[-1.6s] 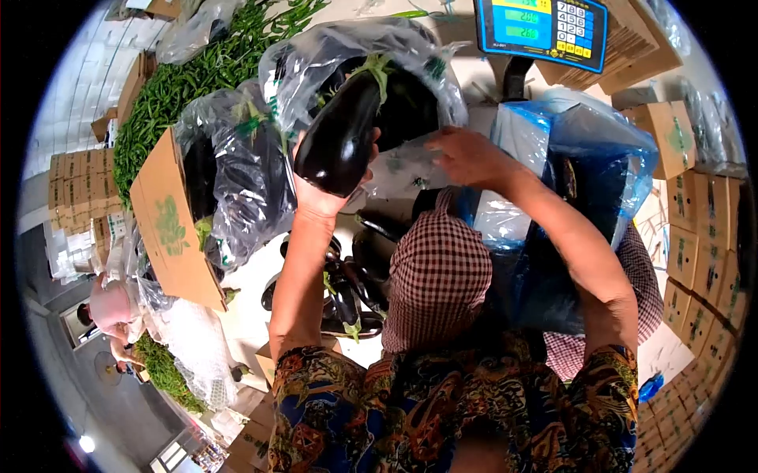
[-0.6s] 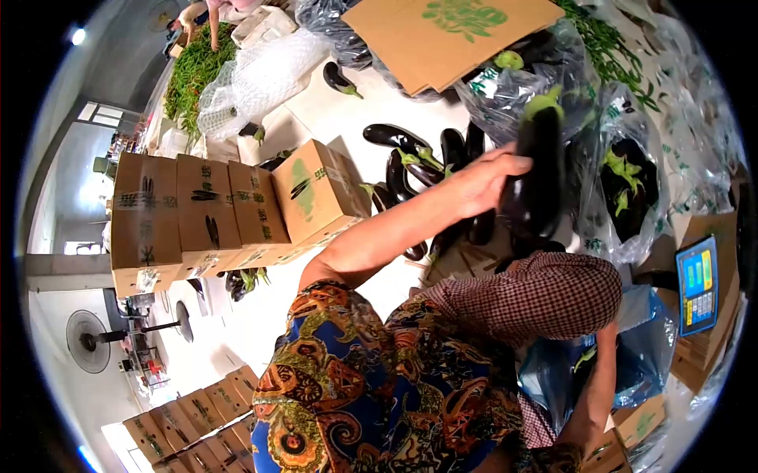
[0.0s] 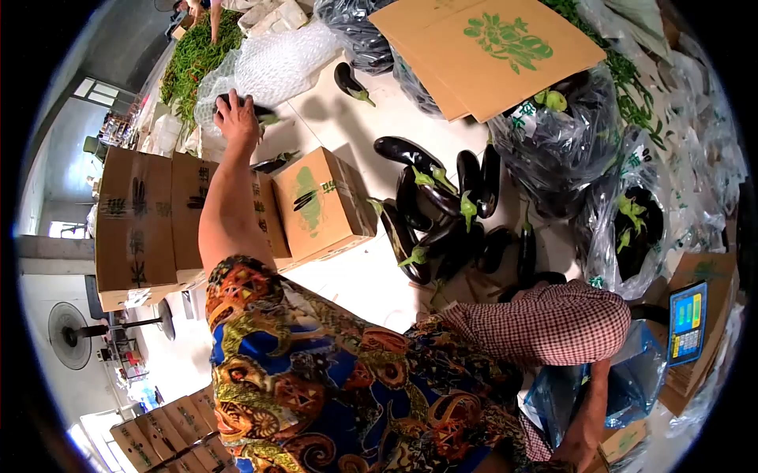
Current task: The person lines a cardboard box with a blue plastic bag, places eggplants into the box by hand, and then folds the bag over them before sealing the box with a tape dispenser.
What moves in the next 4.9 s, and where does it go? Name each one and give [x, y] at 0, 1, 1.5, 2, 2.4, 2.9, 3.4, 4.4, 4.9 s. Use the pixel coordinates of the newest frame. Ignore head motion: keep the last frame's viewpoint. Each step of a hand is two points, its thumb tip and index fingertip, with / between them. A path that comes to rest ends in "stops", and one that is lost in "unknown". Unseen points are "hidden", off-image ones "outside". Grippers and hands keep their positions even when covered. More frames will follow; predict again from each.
plump dark eggplant: [240, 111] [275, 157] stops
curved purple eggplant: hidden hidden hidden [667, 258] [704, 256] [715, 353] [693, 414] [667, 444] [658, 436]
left hand: [247, 109]/[248, 93] [633, 252]/[648, 249] [646, 253]/[651, 253] [660, 225]/[672, 230] [678, 229]/[695, 208] [685, 325]/[697, 305] [670, 380]/[667, 373] [671, 412]/[637, 423] [644, 419]/[633, 418]
right hand: [598, 331]/[608, 319] [609, 328]/[616, 316] [637, 305]/[641, 294] [641, 310]/[651, 291] [646, 307]/[660, 290] [693, 343]/[703, 334] [679, 412]/[696, 401] [655, 448]/[667, 431] [654, 440]/[659, 418]

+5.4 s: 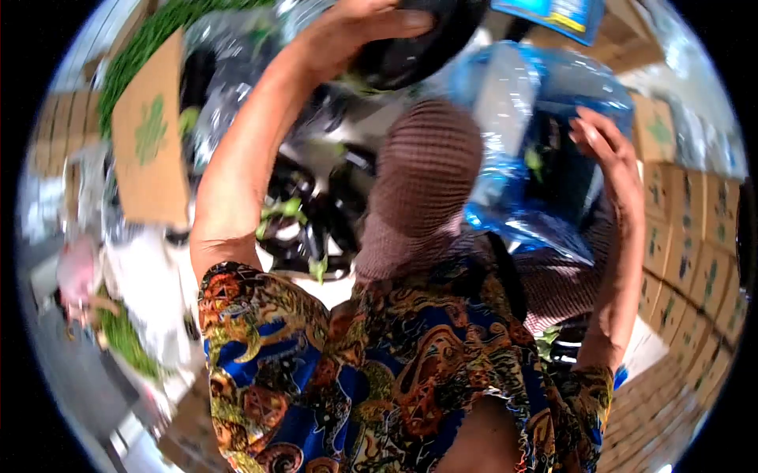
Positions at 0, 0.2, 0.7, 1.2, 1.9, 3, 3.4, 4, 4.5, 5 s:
curved purple eggplant: [417, 41] [274, 144] [265, 230] [259, 153] hidden hidden hidden hidden hidden hidden
glossy purple eggplant: hidden hidden hidden hidden hidden outside [524, 29] [572, 167] [543, 141] [545, 139]
left hand: [416, 19]/[436, 12] [279, 169]/[286, 144] [276, 236]/[278, 235] [347, 62]/[344, 50] [324, 16]/[308, 6] outside outside [535, 34]/[532, 32] [427, 48]/[427, 47] [342, 13]/[312, 27]
right hand: [589, 126]/[578, 113] [544, 157]/[538, 143] [528, 170]/[527, 156] [537, 144]/[540, 141] [538, 135]/[534, 120] [540, 143]/[534, 128] [575, 95]/[551, 92] [582, 155]/[572, 144] [515, 147]/[529, 139] [522, 152]/[543, 139]

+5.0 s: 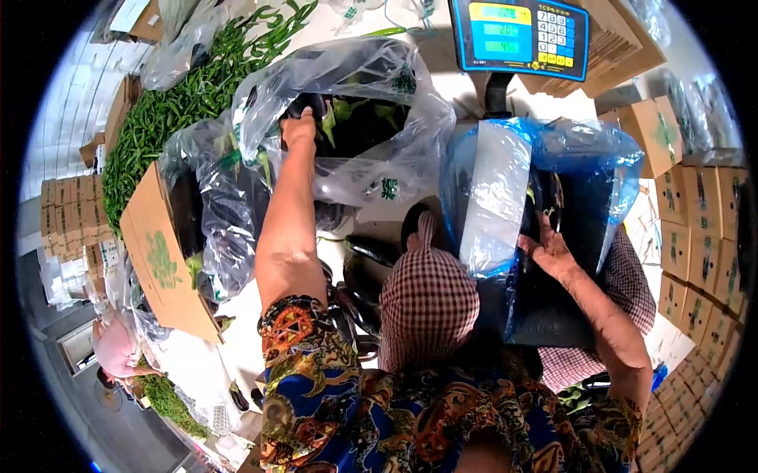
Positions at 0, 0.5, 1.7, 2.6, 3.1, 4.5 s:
glossy purple eggplant: [539, 213] [537, 216] [527, 247] stops
eggplant with tan blemishes: [308, 109] [302, 120] [662, 243] [652, 286] [607, 264] [572, 226]
left hand: [310, 105]/[287, 124] [294, 145]/[310, 145] [594, 331]/[594, 253] [623, 318]/[618, 274] [589, 255]/[584, 262] [566, 271]/[578, 267]
right hand: [515, 238]/[538, 208] [516, 237]/[535, 212] [642, 308]/[669, 210] [665, 297]/[649, 240] [622, 253]/[611, 223] [624, 253]/[623, 228]

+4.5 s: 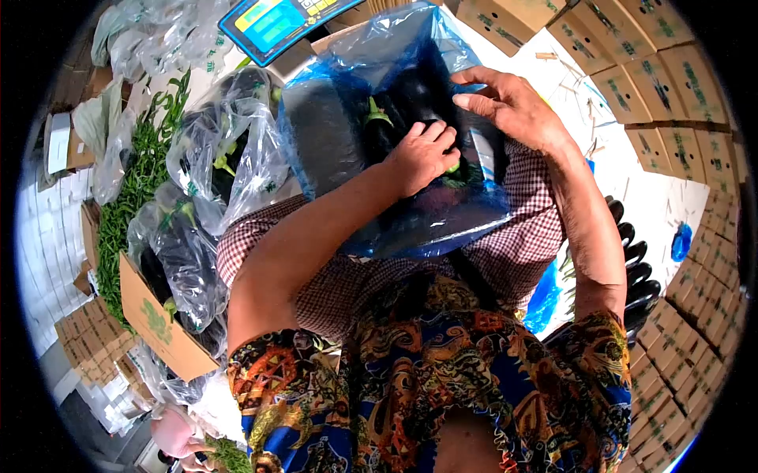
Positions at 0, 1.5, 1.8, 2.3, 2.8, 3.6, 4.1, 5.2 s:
eggplant with tan blemishes: [426, 118] [444, 145] [425, 151] [425, 151] hidden hidden hidden hidden
long dark eggplant: hidden hidden hidden hidden [174, 146] [174, 144] [150, 142] [357, 16]
clear plastic bag of eggplants: [229, 154] [229, 154] [229, 154] [235, 159] [202, 156] [211, 141] stops
left hand: [447, 163]/[461, 152] [431, 105]/[412, 109] [380, 107]/[381, 112] [226, 171]/[225, 168] [147, 136]/[132, 137] [175, 151]/[185, 153] [166, 216]/[189, 170] [387, 159]/[317, 61]
right hand: [460, 100]/[458, 80] [458, 102]/[463, 83] [453, 120]/[456, 97] [329, 146]/[316, 128] [252, 122]/[246, 111] [243, 91]/[232, 71] [170, 134]/[172, 91] outside

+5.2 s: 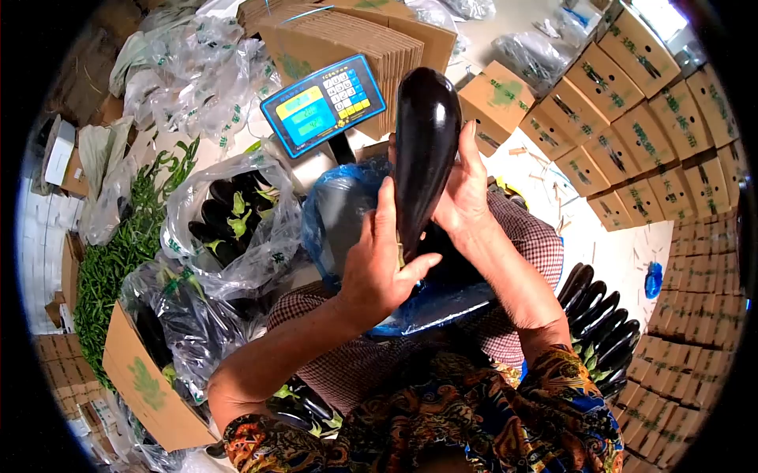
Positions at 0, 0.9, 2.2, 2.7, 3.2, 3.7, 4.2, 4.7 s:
long dark eggplant: [424, 154] [424, 216] [436, 218] [421, 223] [424, 224] [421, 227] [429, 223] [445, 222]
eggplant with a brown scar: hidden hidden hidden hidden [213, 218] [204, 228] [214, 241] [336, 214]
left hand: [430, 255]/[387, 180] [380, 234]/[380, 220] [470, 263]/[428, 222] [444, 288]/[440, 273] [248, 230]/[230, 215] [197, 220]/[204, 219] [157, 296]/[159, 284] [281, 259]/[282, 248]
right hand: [474, 122]/[417, 115] [428, 175]/[405, 192] [437, 217]/[435, 187] stops

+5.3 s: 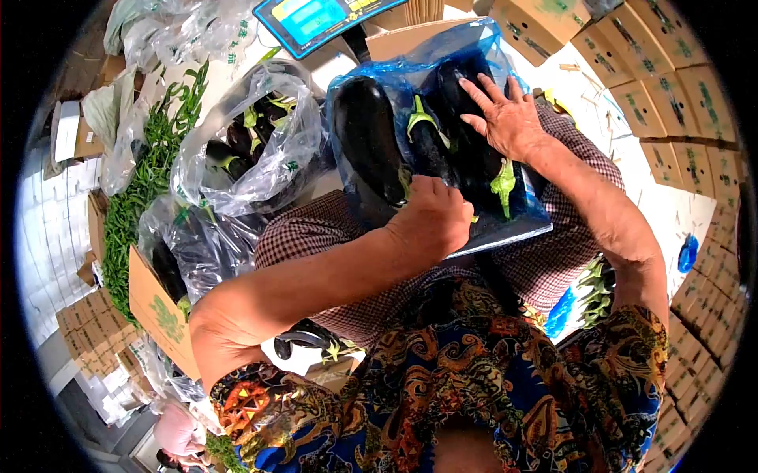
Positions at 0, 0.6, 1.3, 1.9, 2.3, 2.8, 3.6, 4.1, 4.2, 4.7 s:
long dark eggplant: [476, 130] [473, 120] [471, 114] [459, 102] [459, 102] [459, 102] [474, 118] [477, 115] [477, 117] [466, 120]
eggplant with a brown scar: [371, 140] [429, 129] [422, 118] [409, 111] [409, 111] [410, 113] [422, 109] stops
left hand: [451, 221]/[444, 217] [489, 204]/[483, 198] [473, 174]/[474, 167] [473, 154]/[472, 142] [460, 167]/[457, 155] [458, 166]/[455, 156] [441, 162]/[456, 141] [456, 166]/[463, 147] [448, 171]/[456, 156] [448, 171]/[456, 155]
right hand: [468, 117]/[465, 81] [469, 117]/[470, 83] [474, 119]/[478, 87] [511, 86]/[519, 57] [514, 84]/[521, 60] [509, 89]/[516, 66] [496, 171]/[507, 150] [505, 179]/[504, 142] [506, 183]/[502, 145] [476, 191]/[490, 145]

